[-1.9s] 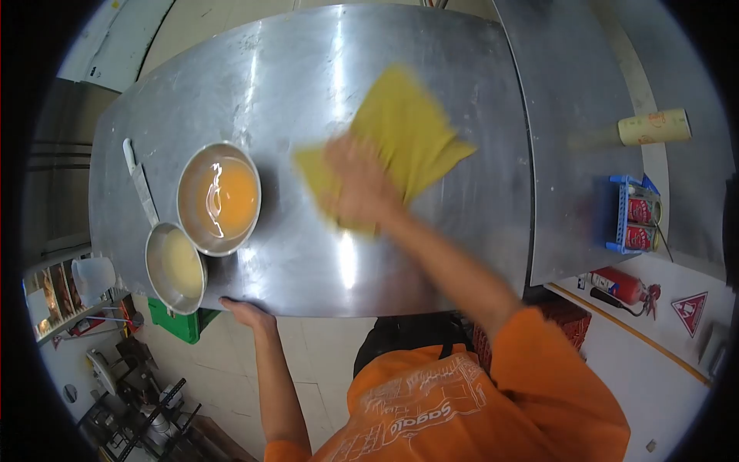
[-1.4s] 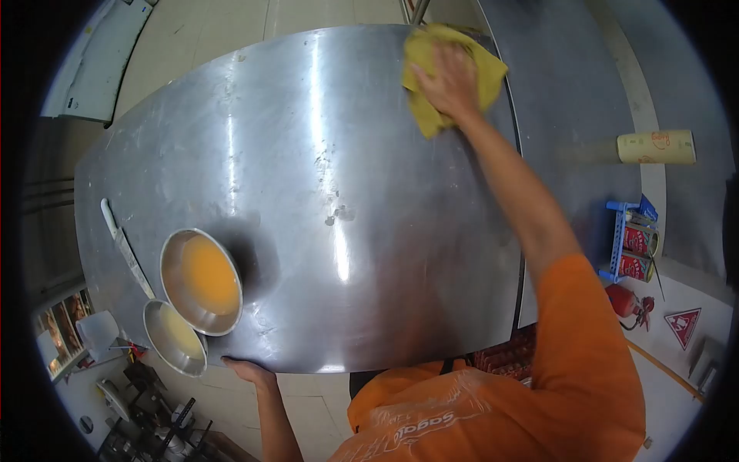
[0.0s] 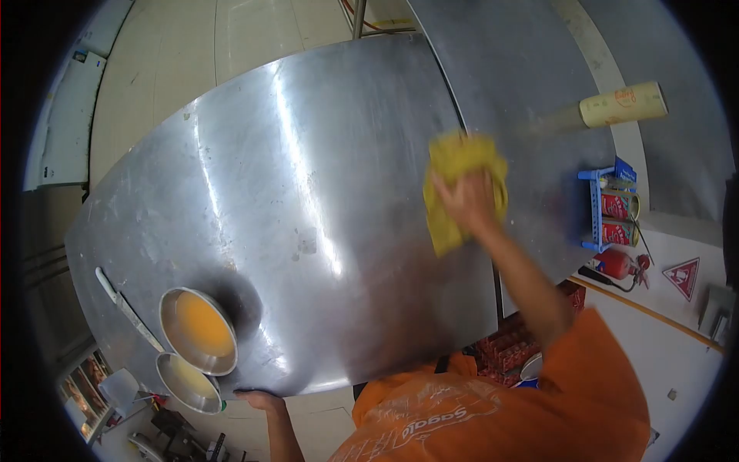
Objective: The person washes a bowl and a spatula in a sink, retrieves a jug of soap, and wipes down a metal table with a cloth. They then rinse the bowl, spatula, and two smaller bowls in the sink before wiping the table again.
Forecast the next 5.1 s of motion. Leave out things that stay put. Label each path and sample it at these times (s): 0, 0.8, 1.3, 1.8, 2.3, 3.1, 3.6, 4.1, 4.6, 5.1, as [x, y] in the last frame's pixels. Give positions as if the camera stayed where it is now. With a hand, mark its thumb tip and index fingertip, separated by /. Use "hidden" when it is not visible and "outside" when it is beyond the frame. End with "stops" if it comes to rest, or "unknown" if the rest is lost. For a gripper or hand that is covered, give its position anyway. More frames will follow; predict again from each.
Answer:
yellow cloth: [464, 188] [479, 285] [446, 161] [432, 103] [513, 273] [489, 182] [493, 200] [511, 255] [507, 92] [559, 255]
right hand: [434, 183]/[455, 171] [470, 276]/[485, 262] [435, 134]/[451, 132] [427, 88]/[438, 84] [501, 273]/[511, 248] [491, 190]/[489, 168] [496, 207]/[494, 184] [512, 268]/[518, 238] [500, 97]/[518, 80] [550, 250]/[572, 229]

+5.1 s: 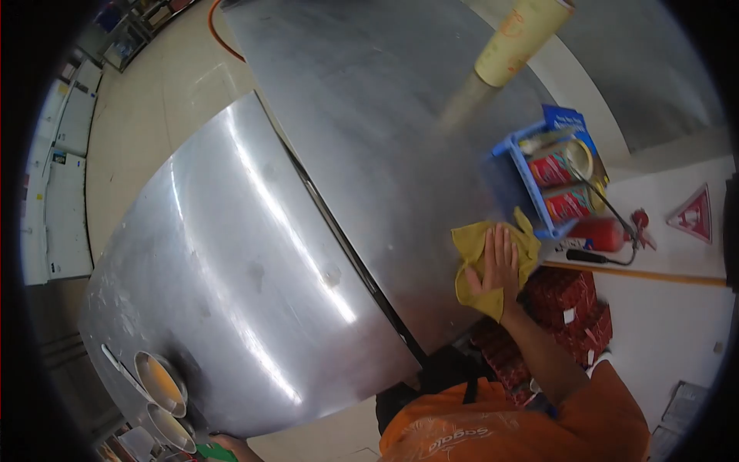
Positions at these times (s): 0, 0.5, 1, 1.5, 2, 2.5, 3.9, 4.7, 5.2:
yellow cloth: [494, 261] [335, 52] [415, 59] [423, 269] [386, 333] [258, 375] [258, 375] hidden hidden
steel bowl with orange egg mixture: [161, 383] [161, 383] [161, 383] [161, 383] [161, 383] [161, 383] outside outside outside
steel bowl with pale batter: [171, 427] [171, 427] [171, 427] [171, 427] [171, 427] [171, 427] outside outside outside
left hand: [206, 429]/[210, 416] [206, 433]/[211, 420] [209, 436]/[213, 424] [206, 432]/[216, 421] [287, 452]/[288, 449] outside outside outside outside
right hand: [466, 262]/[489, 225] [300, 56]/[312, 35] [372, 55]/[387, 36] [389, 307]/[383, 271] [334, 396]/[326, 378] [199, 386]/[192, 366] outside outside outside

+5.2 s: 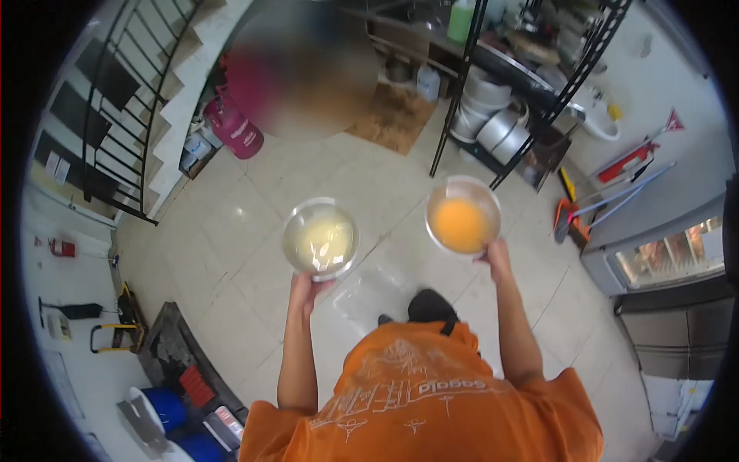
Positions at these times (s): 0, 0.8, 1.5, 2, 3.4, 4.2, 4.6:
steel bowl with orange egg mixture: [463, 216] [403, 39] [434, 4] [435, 2] [442, 11] [437, 18] [437, 18]
steel bowl with pale batter: [320, 238] [344, 33] outside outside [419, 4] stops
left hand: [315, 267]/[319, 259] [337, 43]/[338, 47] outside outside [412, 2]/[412, 5] stops
right hand: [484, 237]/[479, 235] [416, 43]/[414, 46] [440, 7]/[447, 4] [439, 6]/[446, 0] [449, 11]/[455, 13] outside/[448, 3] [431, 5]/[432, 6]

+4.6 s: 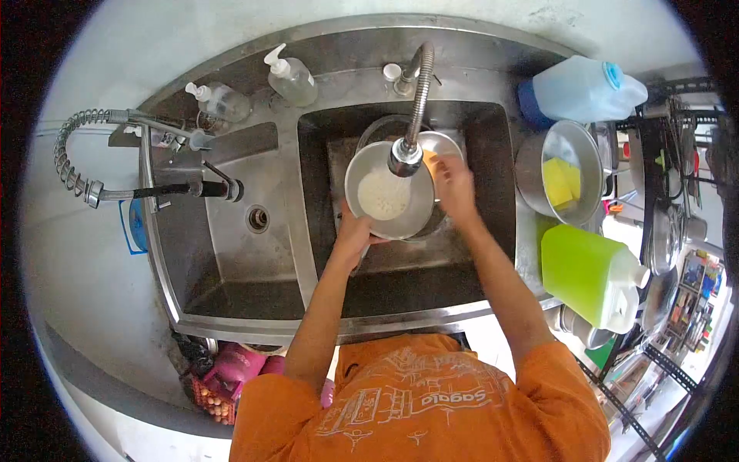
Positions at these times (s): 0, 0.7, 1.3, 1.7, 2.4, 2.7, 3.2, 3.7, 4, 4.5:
steel bowl with orange egg mixture: [440, 159] [440, 159] [440, 167] [437, 165] [490, 186] [444, 177] [400, 168] [397, 167] [414, 180] [474, 217]
steel bowl with pale batter: [389, 191] [414, 193] [432, 161] [424, 131] [452, 166] stops
left hand: [375, 219]/[360, 193] [377, 218]/[371, 186] [392, 187]/[380, 151] [383, 167]/[352, 142] [395, 177]/[376, 154] [403, 179]/[404, 169] [371, 176]/[366, 157] [362, 177]/[356, 154] [374, 192]/[373, 154] [411, 208]/[423, 182]
right hand: [433, 170]/[431, 163] [396, 219]/[390, 208] [458, 186]/[471, 186] [452, 189]/[455, 180] [513, 205]/[517, 195] [479, 191]/[479, 178] [388, 189]/[394, 165] [380, 195]/[379, 175] [397, 216]/[393, 200] [449, 230]/[455, 207]

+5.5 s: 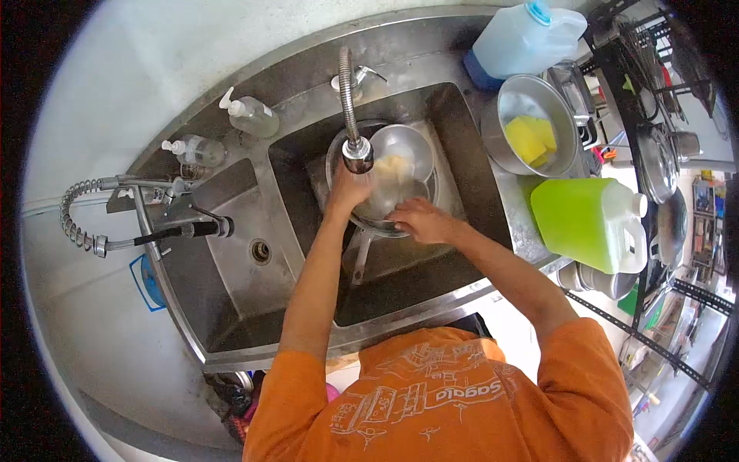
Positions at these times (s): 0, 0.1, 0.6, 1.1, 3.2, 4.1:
steel bowl with orange egg mixture: [387, 194] [390, 179] [390, 179] [390, 179] hidden hidden
left hand: [370, 164]/[365, 152] [380, 156]/[381, 149] [345, 142]/[362, 144] [329, 189]/[344, 201] [627, 360]/[627, 360] [651, 363]/[651, 362]
right hand: [399, 226]/[392, 217] [392, 215]/[386, 205] [353, 156]/[348, 151] [387, 77]/[389, 79] [544, 421]/[540, 420] [590, 405]/[589, 404]

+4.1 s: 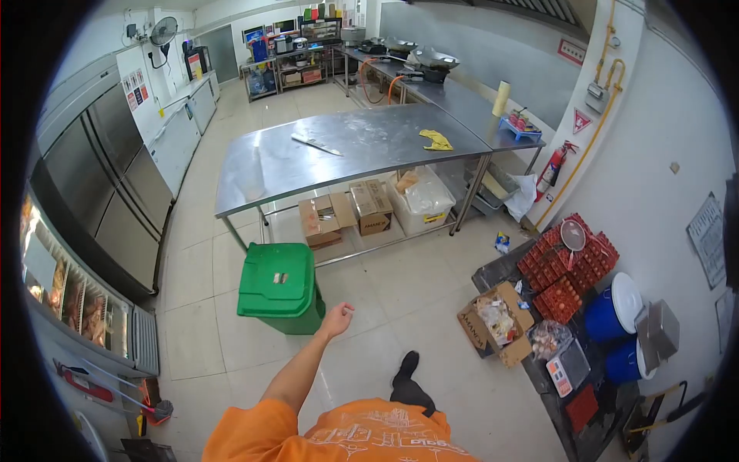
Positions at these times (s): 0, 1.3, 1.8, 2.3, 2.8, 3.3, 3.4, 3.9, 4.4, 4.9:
yellow cloth: [435, 141] [369, 124] [418, 120] [469, 140] [360, 156] [458, 136] [418, 122] [417, 118] [362, 133] [352, 127]
white-handled knife: [315, 146] [315, 146] [315, 146] [315, 146] [315, 146] [315, 146] [315, 146] [308, 164] [305, 111] [326, 193]
left hand: [346, 321]/[347, 317] [306, 177]/[305, 191] [308, 174]/[308, 191] [308, 175]/[310, 191] [318, 177]/[310, 189] [316, 148]/[310, 149] [308, 135]/[303, 138] [298, 136]/[292, 137] [314, 104]/[312, 106] [329, 181]/[331, 185]
right hand: [468, 450]/[466, 449] [365, 124]/[365, 117] [414, 121]/[418, 115] [459, 138]/[463, 133] [352, 158]/[351, 147] [447, 131]/[456, 129] [407, 123]/[415, 118] [410, 118]/[413, 115] [363, 131]/[360, 126] [350, 124]/[348, 120]

